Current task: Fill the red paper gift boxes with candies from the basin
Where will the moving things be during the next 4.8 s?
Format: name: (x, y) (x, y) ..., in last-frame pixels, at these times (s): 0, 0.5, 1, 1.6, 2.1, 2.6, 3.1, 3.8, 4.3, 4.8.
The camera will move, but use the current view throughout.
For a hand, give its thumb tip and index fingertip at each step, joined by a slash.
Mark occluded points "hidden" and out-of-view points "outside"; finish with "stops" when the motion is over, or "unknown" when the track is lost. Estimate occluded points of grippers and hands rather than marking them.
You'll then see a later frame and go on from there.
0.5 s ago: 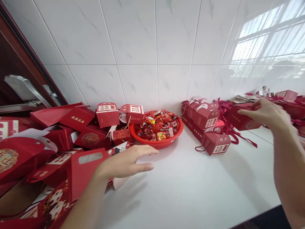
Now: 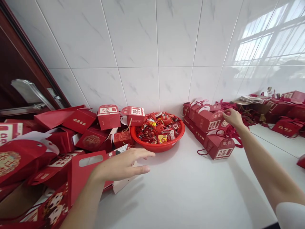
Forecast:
gift box with cartoon wedding couple: (122, 159) (122, 159) (122, 159) (128, 172) (128, 177) (137, 176) (151, 160) (152, 165) (154, 165) (157, 166)
left hand: (150, 168)/(153, 155) (133, 152)/(137, 143) (126, 153)/(126, 148) (127, 154)/(128, 152) (138, 159)/(135, 164) (147, 147)/(146, 152) (148, 143)/(145, 149) (151, 146)/(150, 149) (152, 154)/(152, 154) (148, 138)/(151, 139)
right hand: (220, 112)/(225, 113) (235, 107)/(238, 106) (170, 128)/(169, 129) (145, 179)/(149, 175) (142, 185)/(143, 164) (146, 154)/(152, 159) (154, 139)/(166, 149) (156, 148)/(167, 153) (166, 138)/(164, 135) (162, 123)/(168, 122)

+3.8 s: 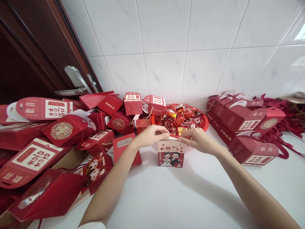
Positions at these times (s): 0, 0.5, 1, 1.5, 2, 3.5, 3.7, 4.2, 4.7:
handful of red wrapped candies: hidden hidden hidden (193, 110) (192, 111) (194, 111) (192, 112) (188, 113) (192, 110)
left hand: (172, 135)/(170, 138) (172, 143)/(171, 143) (169, 127)/(171, 129) (183, 137)/(184, 135) (184, 138)/(179, 134) (181, 116)/(183, 117) (181, 116)/(183, 112) (181, 113)/(182, 112) (187, 117)/(187, 116)
right hand: (177, 138)/(187, 146) (185, 129)/(184, 127) (183, 114)/(189, 113) (190, 108)/(191, 109) (189, 110)/(189, 111) (191, 109)/(190, 110) (188, 110)/(188, 113) (183, 116)/(185, 114) (189, 111)/(191, 110)

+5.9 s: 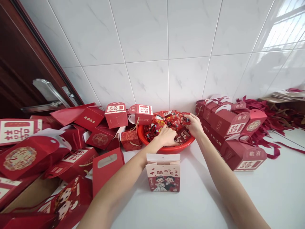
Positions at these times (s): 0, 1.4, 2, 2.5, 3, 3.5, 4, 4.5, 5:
handful of red wrapped candies: (186, 120) (185, 120) (184, 120) (181, 124) (181, 122) (185, 122) stops
left hand: (179, 143)/(173, 143) (180, 143)/(180, 135) (169, 117)/(162, 114) (164, 112)/(158, 109) (173, 117)/(168, 115) (166, 120)/(165, 116) (178, 141)/(180, 141) (175, 140)/(178, 141) (178, 143)/(179, 144)
right hand: (184, 115)/(186, 116) (182, 116)/(184, 117) (180, 117)/(182, 117) (176, 121)/(177, 121) (174, 122)/(177, 121) (181, 118)/(182, 117) (185, 116)/(186, 115) stops

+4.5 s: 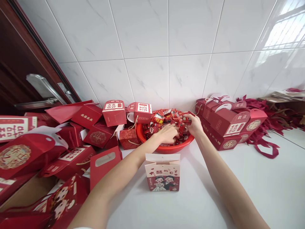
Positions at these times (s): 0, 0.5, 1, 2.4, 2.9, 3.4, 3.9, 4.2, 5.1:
left hand: (174, 138)/(177, 140) (177, 142)/(178, 143) (177, 142)/(175, 141) (174, 123)/(175, 113) (173, 119)/(171, 119) (171, 120)/(173, 119) (172, 131)/(173, 126) (171, 136)/(175, 125) (169, 119)/(173, 118)
right hand: (184, 115)/(185, 115) (184, 115)/(185, 115) (184, 115)/(184, 116) (178, 117)/(179, 116) (176, 119)/(177, 118) (181, 114)/(183, 114) (184, 113)/(185, 113) (184, 113)/(185, 113) (182, 112)/(182, 113)

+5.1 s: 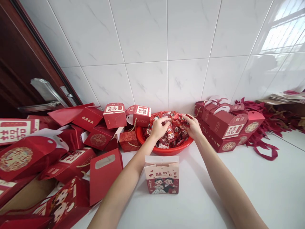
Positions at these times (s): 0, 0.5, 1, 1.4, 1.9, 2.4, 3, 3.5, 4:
gift box with cartoon wedding couple: (163, 176) (163, 176) (163, 176) (163, 180) (164, 183) (164, 183) (164, 184) (162, 180) (165, 170)
handful of red wrapped candies: (185, 123) (185, 123) (172, 134) (168, 151) (167, 156) (165, 158) (169, 156) (169, 156) (162, 150)
dark red snack packet: (164, 124) (149, 117) (146, 152) (147, 156) (144, 166) (141, 178) (142, 175) (137, 174) (142, 167)
left hand: (168, 122)/(172, 120) (157, 119)/(157, 114) (155, 155)/(157, 148) (152, 155)/(161, 157) (163, 172)/(159, 164) (163, 173)/(157, 165) (162, 174)/(162, 154) (156, 156)/(149, 166) (159, 153)/(150, 160)
right hand: (181, 115)/(182, 116) (181, 115)/(182, 115) (167, 133)/(167, 130) (162, 154)/(165, 156) (164, 160)/(167, 157) (163, 164)/(165, 159) (167, 162)/(163, 157) (165, 159)/(166, 158) (159, 149)/(158, 150)

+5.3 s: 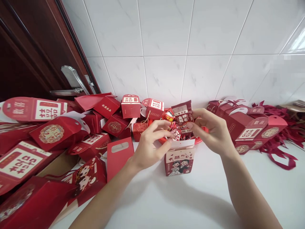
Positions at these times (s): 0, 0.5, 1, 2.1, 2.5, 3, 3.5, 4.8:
gift box with cartoon wedding couple: (179, 159) (179, 159) (179, 160) (180, 162) (179, 162) (180, 160) (179, 160) (265, 152)
dark red snack packet: (183, 118) (181, 129) (175, 144) (176, 149) (179, 149) hidden hidden hidden
left hand: (171, 138)/(175, 138) (175, 147)/(178, 142) (178, 153)/(177, 143) (177, 155)/(179, 143) (177, 156)/(180, 143) (176, 153)/(178, 140) (177, 149)/(183, 144) (170, 147)/(175, 140)
right hand: (187, 123)/(185, 118) (184, 127)/(188, 133) (181, 143)/(181, 145) (175, 143)/(179, 148) (180, 148)/(178, 153) (183, 141)/(184, 142) (187, 143)/(194, 148) (294, 142)/(289, 145)

